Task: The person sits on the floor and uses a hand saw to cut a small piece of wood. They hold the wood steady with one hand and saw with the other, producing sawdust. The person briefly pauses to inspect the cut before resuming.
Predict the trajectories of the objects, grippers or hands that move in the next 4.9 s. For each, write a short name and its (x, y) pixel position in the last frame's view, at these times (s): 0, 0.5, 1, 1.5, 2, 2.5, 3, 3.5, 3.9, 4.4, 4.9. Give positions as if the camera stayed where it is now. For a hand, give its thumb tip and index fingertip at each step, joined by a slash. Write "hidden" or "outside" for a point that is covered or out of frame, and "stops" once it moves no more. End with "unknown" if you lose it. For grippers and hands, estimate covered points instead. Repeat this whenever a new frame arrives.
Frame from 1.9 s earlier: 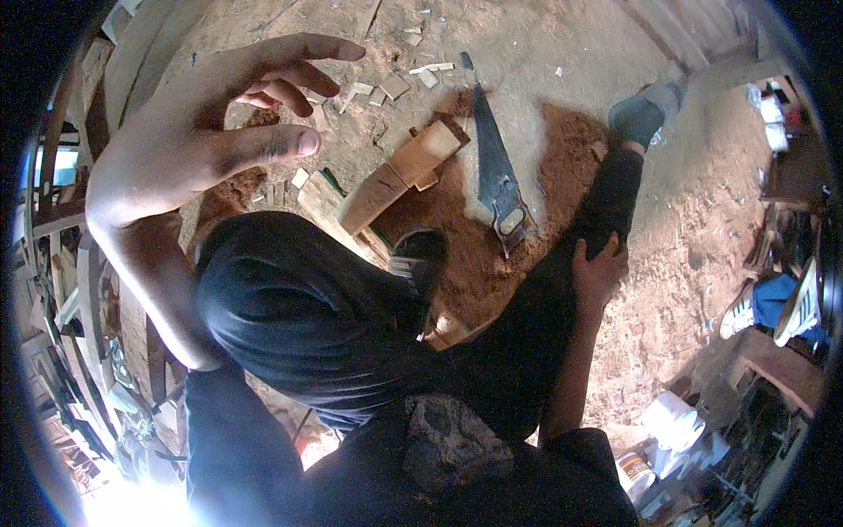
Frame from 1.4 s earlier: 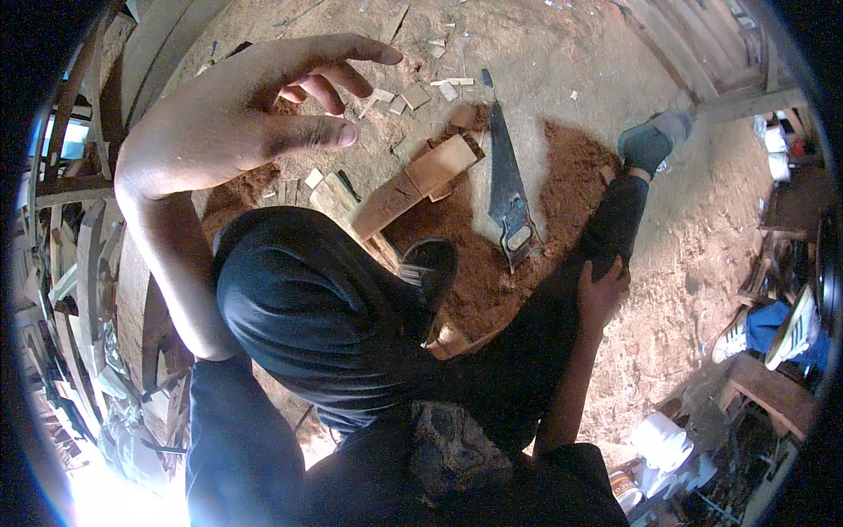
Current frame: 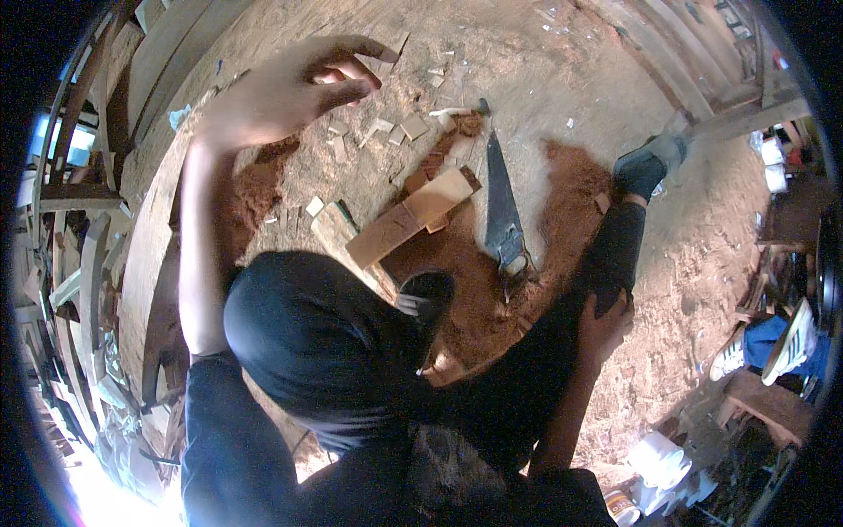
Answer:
thin pale wood strip: (398, 47) (391, 56) (396, 61) (374, 48) (378, 136) (401, 177) (392, 176) (404, 193) (410, 195) (408, 197) (400, 190)
left hand: (357, 90)/(377, 61) (384, 74)/(366, 75) (383, 78)/(373, 72) (376, 71)/(364, 62) (392, 146)/(381, 147) (392, 186)/(391, 169) (352, 171)/(363, 166) (363, 201)/(356, 209) (377, 209)/(360, 208) (370, 211)/(362, 212) (371, 222)/(359, 215)
right hand: (587, 293)/(620, 282) (604, 304)/(636, 292) (612, 294)/(636, 284) (578, 287)/(602, 277) (562, 285)/(585, 278) (562, 284)/(584, 276) (567, 287)/(590, 279) (570, 300)/(587, 268) (574, 301)/(568, 294) (584, 307)/(578, 305) (584, 309)/(577, 307)

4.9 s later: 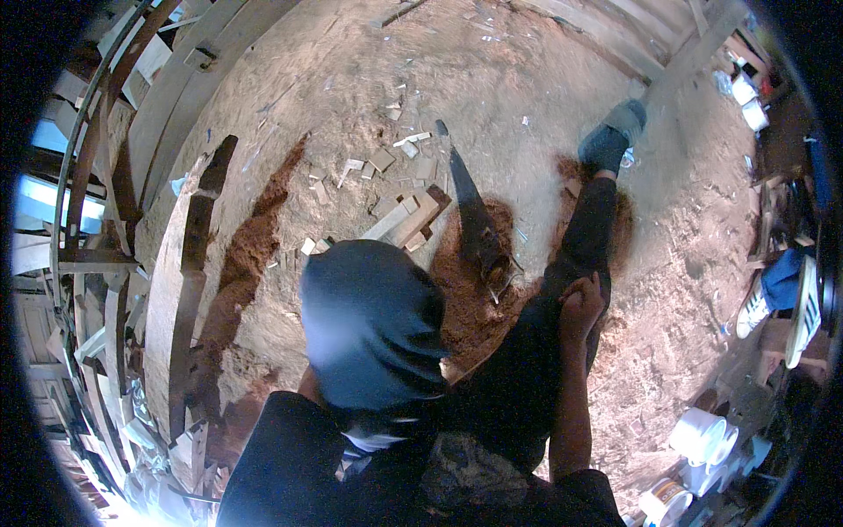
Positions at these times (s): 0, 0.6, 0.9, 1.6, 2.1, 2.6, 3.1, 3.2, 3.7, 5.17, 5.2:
hand saw: (474, 217) (474, 217) (474, 217) (474, 217) (474, 217) (474, 217) (474, 217) (474, 217) (490, 224) (468, 214) (461, 211)
thin pale wood strip: (390, 220) (396, 225) (396, 224) (399, 226) (399, 226) (400, 226) (398, 225) (399, 226) (411, 228) (400, 215) (392, 212)
left hand: (369, 253)/(359, 248) (370, 258)/(361, 249) (371, 258)/(363, 246) (372, 259)/(364, 249) (371, 256)/(363, 252) (371, 256)/(363, 251) (377, 255)/(366, 247) (379, 253)/(366, 246) (372, 254)/(360, 246) (393, 196)/(381, 203) (397, 197)/(386, 204)
right hand: (580, 294)/(572, 293) (584, 294)/(577, 292) (587, 292)/(581, 288) (586, 301)/(582, 298) (585, 302)/(582, 298) (583, 300)/(580, 295) (576, 296)/(573, 289) (573, 292)/(569, 285) (510, 279)/(512, 265) (489, 253)/(488, 254) (493, 249)/(492, 255)

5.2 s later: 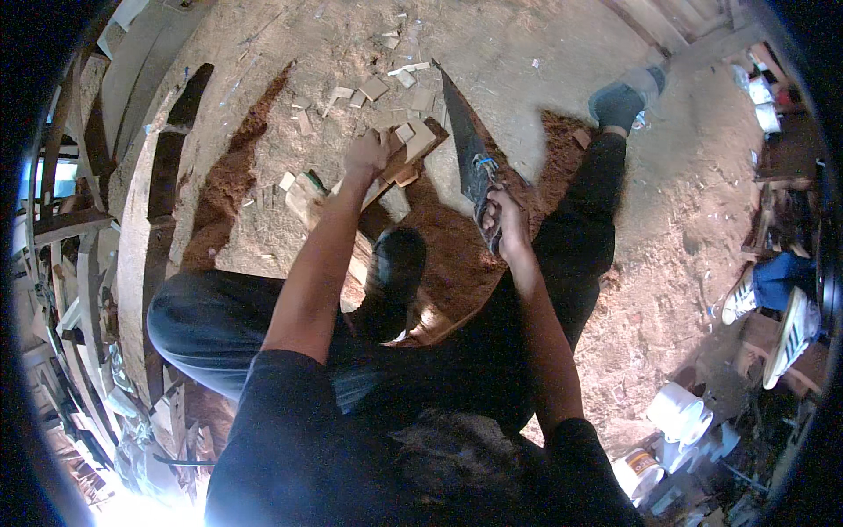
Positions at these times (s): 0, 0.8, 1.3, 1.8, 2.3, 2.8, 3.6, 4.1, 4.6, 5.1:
hand saw: (469, 148) (449, 143) (444, 151) (438, 155) (434, 167) (435, 173) (443, 195) (440, 184) (442, 171) (431, 168)
thin pale wood strip: (393, 144) (375, 166) (376, 171) (385, 162) (389, 166) (415, 144) (420, 157) (415, 155) (414, 148) (417, 156)
left hand: (400, 128)/(387, 134) (420, 150)/(412, 137) (406, 130)/(403, 147) (404, 135)/(401, 148) (395, 136)/(393, 152) (399, 144)/(392, 155) (394, 140)/(390, 156) (413, 163)/(400, 140) (394, 148)/(384, 134) (398, 147)/(389, 160)
right hand: (500, 191)/(499, 196) (476, 194)/(476, 213) (459, 202)/(460, 217) (451, 213)/(455, 222) (444, 215)/(446, 219) (447, 224)/(451, 230) (459, 259)/(463, 265) (462, 243)/(464, 256) (459, 229)/(465, 248) (454, 221)/(460, 233)

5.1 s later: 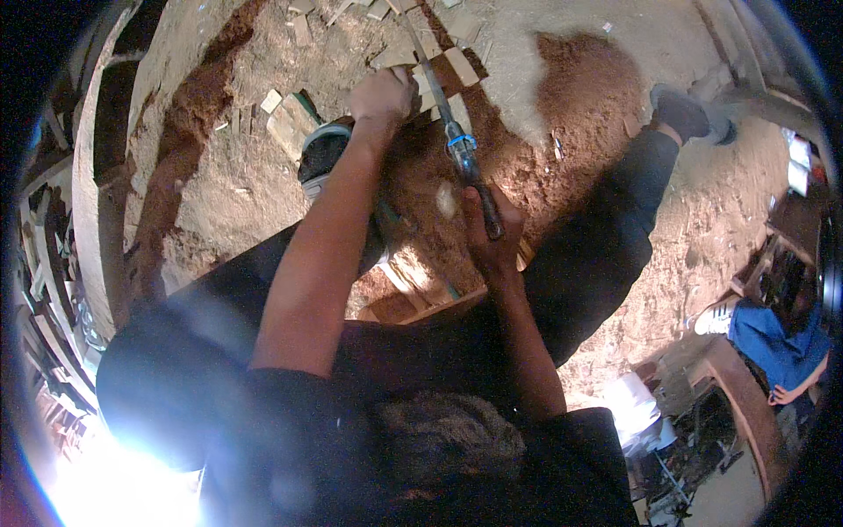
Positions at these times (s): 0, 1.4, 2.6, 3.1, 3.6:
hand saw: (447, 113) (438, 100) (430, 99) (443, 84) (443, 85)
right hand: (466, 189)/(468, 202) (469, 173)/(471, 189) (456, 180)/(461, 189) (458, 157)/(465, 173) (467, 161)/(470, 175)

